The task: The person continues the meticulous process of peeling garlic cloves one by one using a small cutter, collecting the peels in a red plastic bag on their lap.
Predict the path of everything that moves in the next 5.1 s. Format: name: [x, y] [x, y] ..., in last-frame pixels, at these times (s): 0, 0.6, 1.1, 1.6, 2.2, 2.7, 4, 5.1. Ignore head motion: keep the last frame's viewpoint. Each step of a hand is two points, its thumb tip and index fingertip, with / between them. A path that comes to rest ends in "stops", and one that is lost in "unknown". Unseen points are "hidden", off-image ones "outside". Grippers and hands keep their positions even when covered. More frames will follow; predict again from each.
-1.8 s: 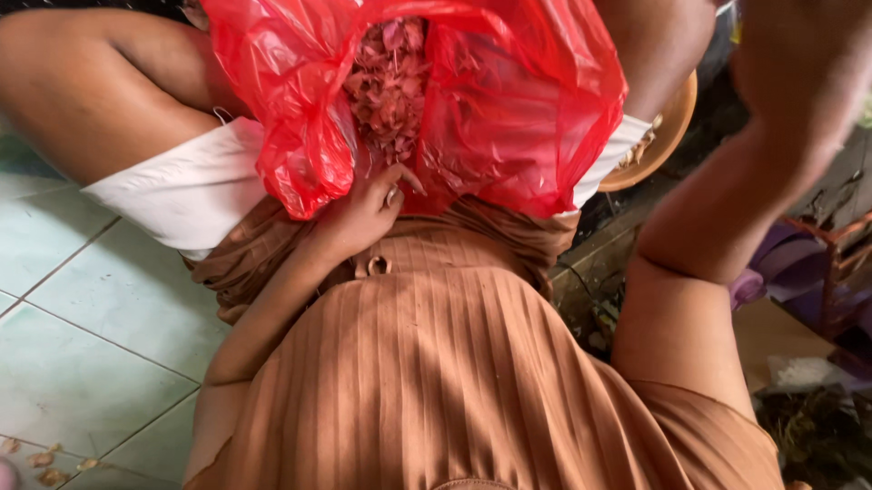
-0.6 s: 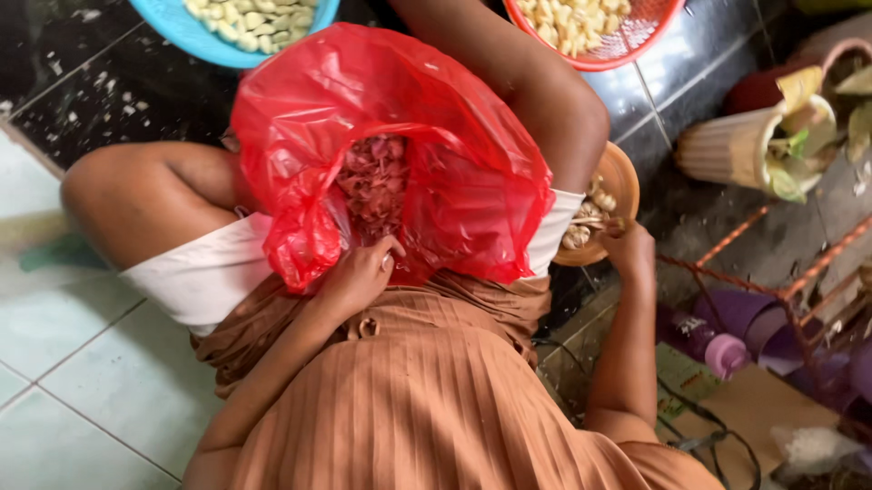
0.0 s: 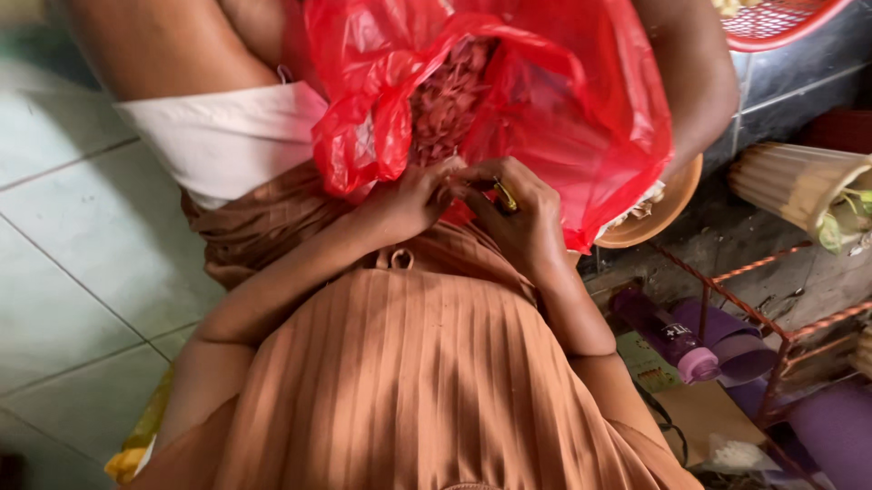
small yellow cutter: [504, 195] [481, 201] [463, 199] [465, 198] [486, 194] [494, 188] [504, 171] [493, 190]
garlic clove: [447, 192] [441, 188] [445, 195] [449, 195] [453, 202] [456, 190] [460, 175] [453, 187]
left hand: [455, 200]/[465, 193] [447, 192]/[452, 199] [447, 205]/[461, 196] [456, 202]/[463, 197] [457, 213]/[457, 211] [453, 195]/[474, 182] [468, 194]/[469, 197] [447, 213]/[465, 195]
right hand: [452, 201]/[461, 184] [476, 213]/[456, 183] [452, 214]/[445, 180] [457, 207]/[453, 186] [452, 215]/[449, 195] [460, 179]/[462, 178] [469, 161]/[475, 155] [465, 178]/[466, 178]

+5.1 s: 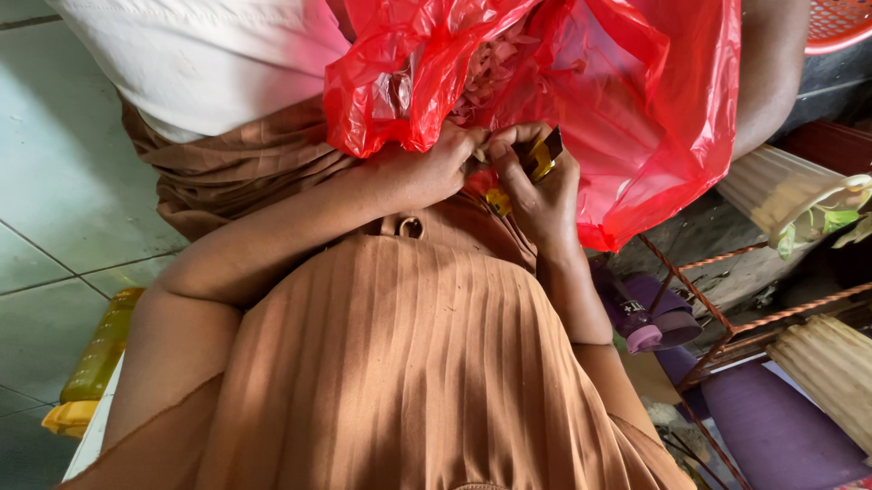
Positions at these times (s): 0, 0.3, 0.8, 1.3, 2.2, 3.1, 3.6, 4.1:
small yellow cutter: [529, 170] [545, 180] [531, 169] [546, 171] [516, 187] [532, 184] [507, 207] [528, 193]
garlic clove: [478, 154] [484, 150] [480, 147] [478, 139] [469, 154] [472, 154] [472, 175] [473, 178]
left hand: [462, 178]/[487, 163] [478, 173]/[498, 155] [457, 168]/[494, 140] [476, 155]/[478, 163] [490, 169]/[490, 159] [485, 175]/[494, 160] [483, 189]/[479, 195] [471, 192]/[461, 194]
right hand: [500, 150]/[500, 149] [496, 171]/[510, 144] [491, 156]/[494, 154] [507, 152]/[514, 127] [484, 161]/[474, 161] [501, 167]/[490, 149] [483, 182]/[479, 179] [482, 177]/[487, 168]

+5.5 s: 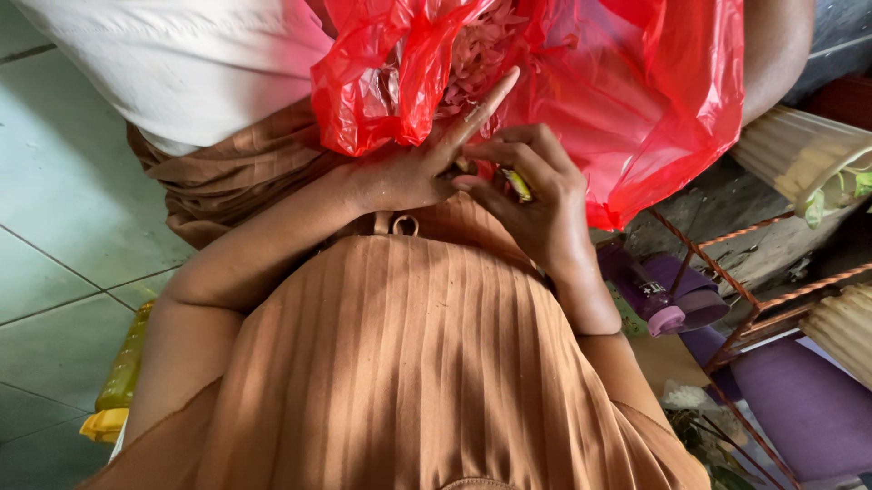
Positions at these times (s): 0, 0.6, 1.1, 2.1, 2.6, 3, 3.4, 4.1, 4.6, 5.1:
small yellow cutter: [516, 184] [716, 116] [782, 257] [640, 228] [624, 239] [714, 257] [534, 176] [496, 140] [494, 138] [517, 142]
partial garlic bulb: hidden hidden hidden hidden hidden [771, 204] [475, 144] [449, 117] [458, 126] [484, 116]
left hand: [489, 182]/[514, 89] [460, 161]/[501, 120] [448, 172]/[464, 189] [448, 131]/[464, 144] [440, 142]/[455, 144] [433, 150]/[449, 145] [453, 156]/[462, 148] [452, 119]/[455, 123] [455, 113]/[464, 114] [458, 140]/[478, 98]
right hand: [465, 182]/[474, 159] [642, 41]/outside [821, 208]/[803, 189] [659, 181]/[663, 177] [607, 168]/[609, 168] [749, 217]/[767, 211] [479, 184]/[492, 142] [451, 148]/[458, 120] [470, 146]/[456, 130] [471, 132]/[487, 109]

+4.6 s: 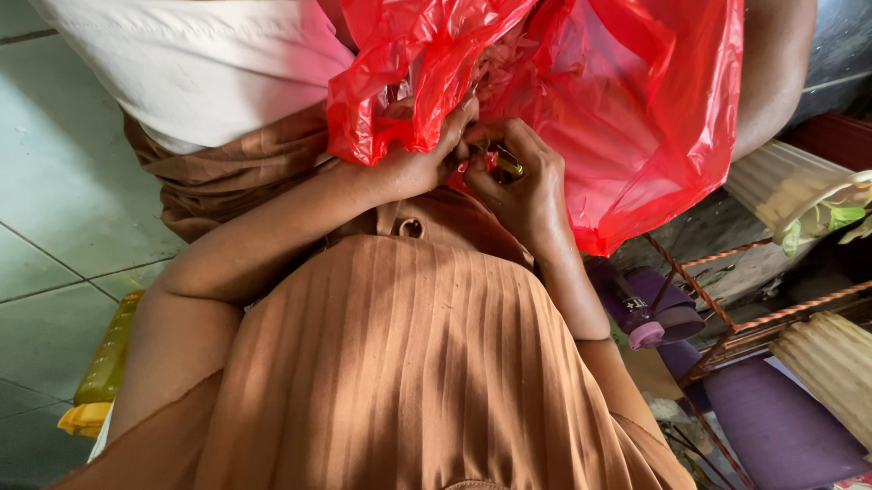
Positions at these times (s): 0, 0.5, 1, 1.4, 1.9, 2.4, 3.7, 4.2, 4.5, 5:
small yellow cutter: [507, 163] [529, 170] [505, 192] [720, 295] [670, 219] [655, 210] [523, 195] [496, 181] [521, 170] [521, 186]
partial garlic bulb: [470, 147] [499, 142] [478, 179] hidden hidden hidden hidden hidden hidden hidden
garlic clove: hidden [454, 163] [460, 178] [452, 185] [452, 172] [447, 163] [459, 149] [465, 165] [476, 159] [468, 163]
left hand: [467, 132]/[476, 134] [467, 157]/[491, 120] [485, 176]/[484, 175] [471, 175]/[501, 149] [466, 160]/[494, 145] [450, 157]/[483, 147] [471, 156]/[492, 130] [457, 142]/[496, 108] [497, 140]/[516, 69] [486, 175]/[491, 181]
right hand: [482, 168]/[471, 153] [486, 157]/[503, 136] [457, 205]/[476, 178] [752, 239]/[747, 249] [695, 176]/[693, 183] [655, 178]/[659, 177] [504, 186]/[500, 159] [490, 201]/[490, 155] [478, 177]/[490, 161] [485, 177]/[481, 157]

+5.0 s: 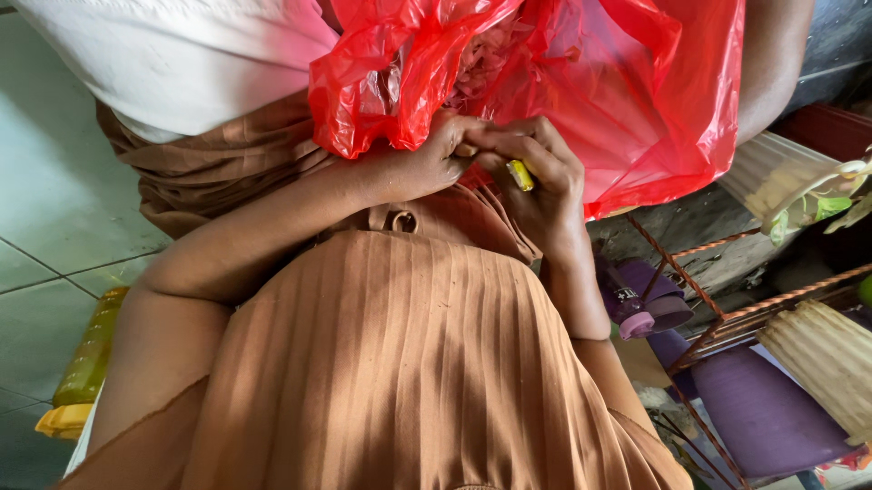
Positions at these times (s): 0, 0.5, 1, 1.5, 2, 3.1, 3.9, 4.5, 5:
small yellow cutter: [519, 174] [493, 171] [495, 180] [495, 179] [500, 202] [525, 180] [545, 175] [524, 189] [518, 188]
garlic clove: [463, 151] [465, 153] [468, 156] [469, 161] [469, 180] [468, 180] [472, 175] [470, 186] [466, 182]
left hand: [482, 164]/[487, 170] [500, 183]/[534, 168] [495, 191]/[542, 176] [487, 184]/[539, 167] [501, 199]/[534, 110] [497, 140]/[529, 99] [488, 149]/[524, 102] [458, 130]/[527, 107] [462, 128]/[535, 108]
right hand: [482, 165]/[477, 143] [481, 194]/[481, 142] [482, 204]/[484, 157] [483, 196]/[487, 157] [506, 205]/[485, 181] [475, 177]/[486, 173] [497, 174]/[503, 162] [489, 190]/[501, 185] [479, 194]/[475, 182]

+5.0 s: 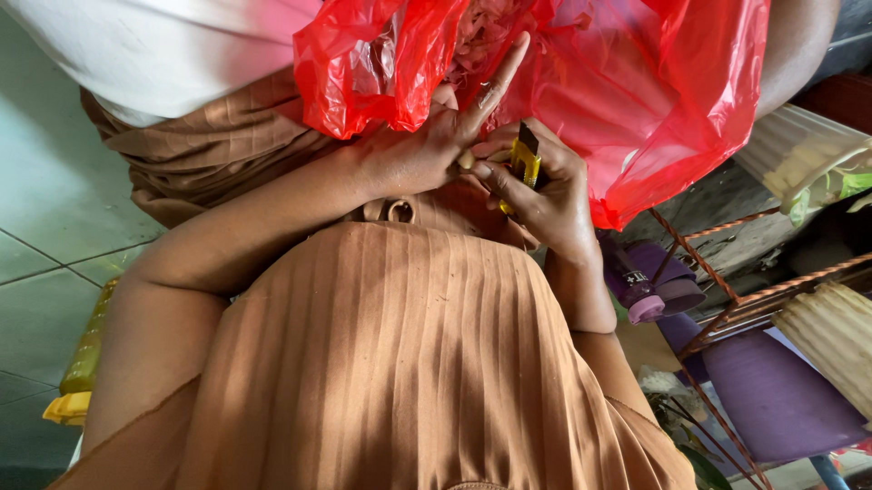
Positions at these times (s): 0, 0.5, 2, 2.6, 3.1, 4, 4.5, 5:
small yellow cutter: [522, 166] [508, 158] [502, 175] [554, 153] [550, 142] [729, 268] [624, 155] hidden
garlic clove: [466, 161] [472, 150] [472, 154] [474, 147] [501, 121] hidden hidden hidden
left hand: [462, 103]/[540, 79] [479, 119]/[507, 78] [470, 113]/[530, 74] [479, 158]/[523, 62] [486, 148]/[523, 59] [450, 159]/[499, 143] [461, 144]/[503, 135] [467, 136]/[507, 130]
right hand: [479, 174]/[476, 161] [489, 155]/[484, 147] [473, 167]/[477, 158] [525, 140]/[532, 99] [505, 136]/[524, 111] [774, 232]/[752, 224] [622, 161]/[626, 149] unknown

